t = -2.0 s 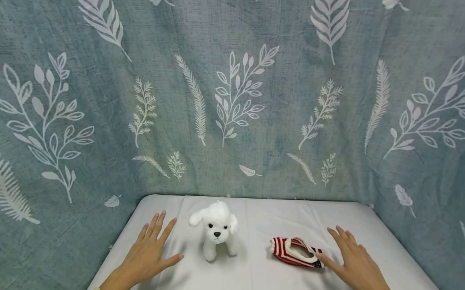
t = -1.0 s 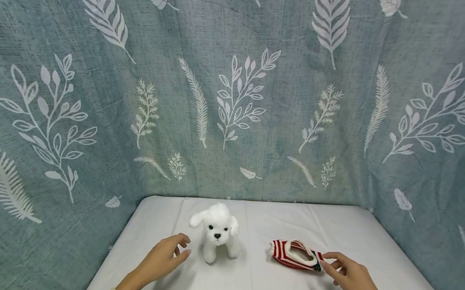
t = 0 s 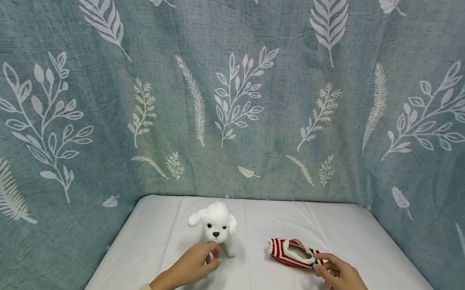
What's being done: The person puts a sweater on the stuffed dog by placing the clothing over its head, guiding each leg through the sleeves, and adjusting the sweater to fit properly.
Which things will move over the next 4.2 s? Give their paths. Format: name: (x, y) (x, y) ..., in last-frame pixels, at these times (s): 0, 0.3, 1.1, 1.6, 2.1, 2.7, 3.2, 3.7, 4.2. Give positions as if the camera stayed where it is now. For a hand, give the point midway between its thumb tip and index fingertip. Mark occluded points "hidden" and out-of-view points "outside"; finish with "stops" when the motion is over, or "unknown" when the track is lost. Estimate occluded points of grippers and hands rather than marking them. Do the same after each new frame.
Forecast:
left hand: (229, 254) (239, 258) (268, 253) (282, 249) (290, 248) (295, 249) stops

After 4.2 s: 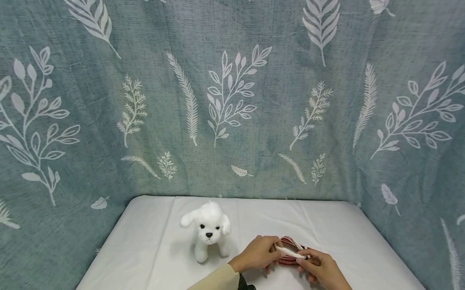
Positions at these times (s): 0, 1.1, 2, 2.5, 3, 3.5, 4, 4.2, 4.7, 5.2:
red and white striped sweater: (289, 251) (282, 242) (275, 226) (264, 215) (251, 204) (232, 203) (216, 206) (212, 209) (207, 212) (208, 216)
left hand: (287, 248) (282, 235) (275, 222) (263, 211) (250, 202) (232, 200) (216, 201) (212, 203) (206, 202) (207, 207)
right hand: (299, 252) (294, 238) (287, 223) (276, 212) (264, 202) (246, 201) (230, 202) (225, 203) (220, 204) (219, 205)

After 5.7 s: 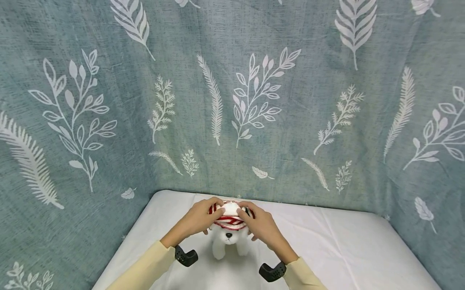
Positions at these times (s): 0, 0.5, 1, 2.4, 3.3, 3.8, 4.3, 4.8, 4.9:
white stuffed dog: (229, 235) (229, 237) (227, 237) (227, 237) (233, 238) (235, 239) (236, 242) (233, 241) (234, 235)
red and white striped sweater: (230, 218) (230, 222) (229, 226) (230, 229) (235, 231) (236, 230) (236, 233) stops
left hand: (231, 206) (230, 209) (225, 212) (231, 211) (227, 217) (230, 213) (227, 219) (230, 219) (231, 220)
right hand: (241, 205) (244, 207) (246, 211) (245, 211) (250, 214) (251, 216) (249, 219) stops

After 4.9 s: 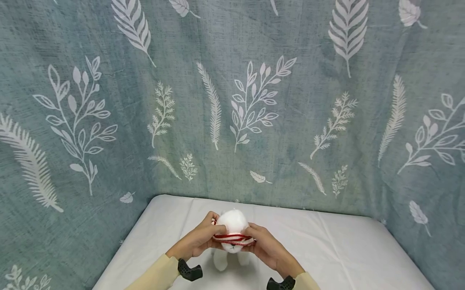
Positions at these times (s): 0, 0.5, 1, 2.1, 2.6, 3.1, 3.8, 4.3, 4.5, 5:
red and white striped sweater: (233, 239) (233, 238) (233, 238) (234, 244) (236, 245) (236, 245) (236, 248) (236, 248) (236, 249) (235, 252)

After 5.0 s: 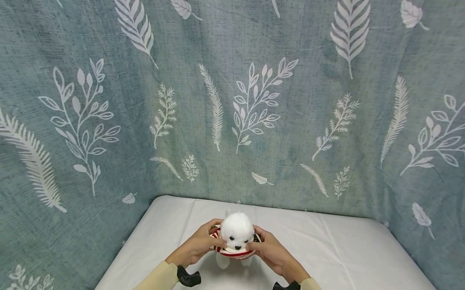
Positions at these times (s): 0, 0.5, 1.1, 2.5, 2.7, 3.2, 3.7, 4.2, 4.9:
white stuffed dog: (237, 240) (237, 239) (238, 240) (235, 240) (235, 240) (237, 239) (241, 242) (241, 252) (241, 255)
red and white striped sweater: (236, 253) (236, 253) (237, 255) (235, 255) (235, 255) (237, 251) (240, 244) stops
left hand: (234, 231) (234, 231) (236, 232) (238, 234) (237, 234) (238, 230) (242, 232) (243, 234) (244, 236)

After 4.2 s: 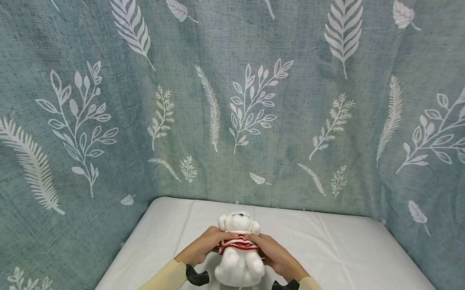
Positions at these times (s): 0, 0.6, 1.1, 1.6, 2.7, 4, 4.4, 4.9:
white stuffed dog: (240, 251) (240, 255) (240, 255) (240, 257) (236, 267) stops
red and white striped sweater: (239, 243) (240, 241) (240, 239) (240, 240) (249, 239) (245, 243) (245, 246) (248, 249)
left hand: (241, 234) (242, 235) (241, 237) (238, 238) (254, 247) (248, 242) (249, 245) (250, 245)

